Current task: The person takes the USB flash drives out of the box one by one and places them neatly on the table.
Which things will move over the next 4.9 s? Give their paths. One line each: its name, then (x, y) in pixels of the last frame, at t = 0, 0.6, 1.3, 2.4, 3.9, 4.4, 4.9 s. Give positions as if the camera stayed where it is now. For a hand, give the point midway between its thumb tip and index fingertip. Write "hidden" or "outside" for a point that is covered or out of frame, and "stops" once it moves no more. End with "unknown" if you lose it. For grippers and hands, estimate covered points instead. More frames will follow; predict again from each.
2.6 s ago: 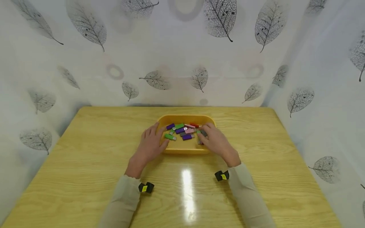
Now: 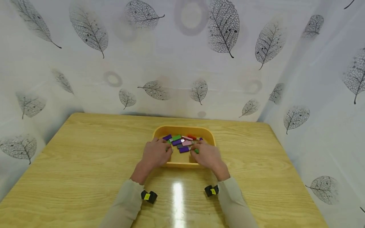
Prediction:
green USB flash drive: (196, 151) (197, 151) (197, 151) hidden (194, 147) (194, 146) (195, 139)
left hand: (171, 148) (171, 148) (171, 149) (168, 141) (167, 138) stops
right hand: (190, 152) (191, 152) (191, 151) (192, 149) (191, 148) (192, 151) (192, 143)

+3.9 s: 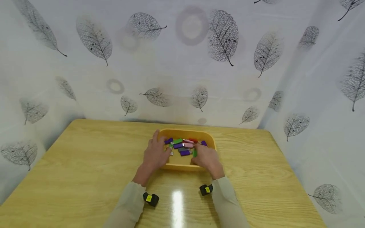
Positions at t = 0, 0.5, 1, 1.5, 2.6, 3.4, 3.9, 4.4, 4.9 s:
green USB flash drive: (195, 153) (194, 152) (196, 145) (191, 165) (177, 182) stops
right hand: (192, 154) (193, 157) (192, 149) (191, 171) (179, 188) stops

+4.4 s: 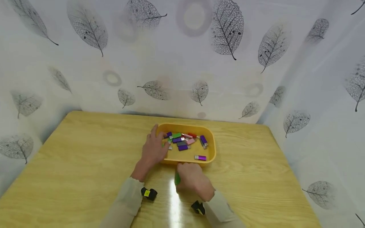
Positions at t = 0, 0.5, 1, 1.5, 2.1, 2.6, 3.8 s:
right hand: (180, 182) (179, 183) (183, 184) (188, 182) (188, 181) (187, 179) (186, 169)

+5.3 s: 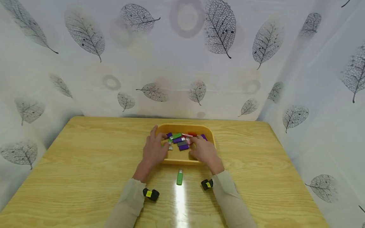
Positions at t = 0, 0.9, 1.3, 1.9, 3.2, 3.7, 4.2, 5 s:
pink USB flash drive: (189, 141) (190, 143) (191, 143) (191, 145) (184, 148) (182, 170) hidden hidden
right hand: (190, 148) (190, 148) (192, 149) (192, 150) (182, 148) (181, 172) (182, 179) (182, 178)

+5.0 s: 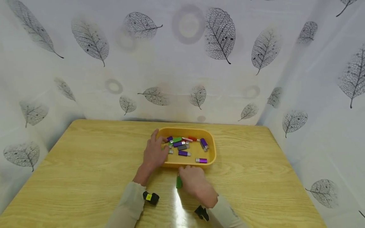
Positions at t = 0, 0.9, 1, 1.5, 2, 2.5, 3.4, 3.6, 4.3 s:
right hand: (182, 181) (181, 175) (181, 171) (191, 155) (191, 155) (191, 152) (192, 144) stops

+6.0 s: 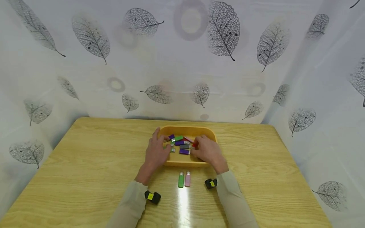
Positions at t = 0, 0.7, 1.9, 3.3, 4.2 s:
red USB flash drive: (195, 144) (195, 150) hidden hidden (189, 174)
right hand: (193, 149) (192, 155) (189, 179) (188, 181) (196, 150)

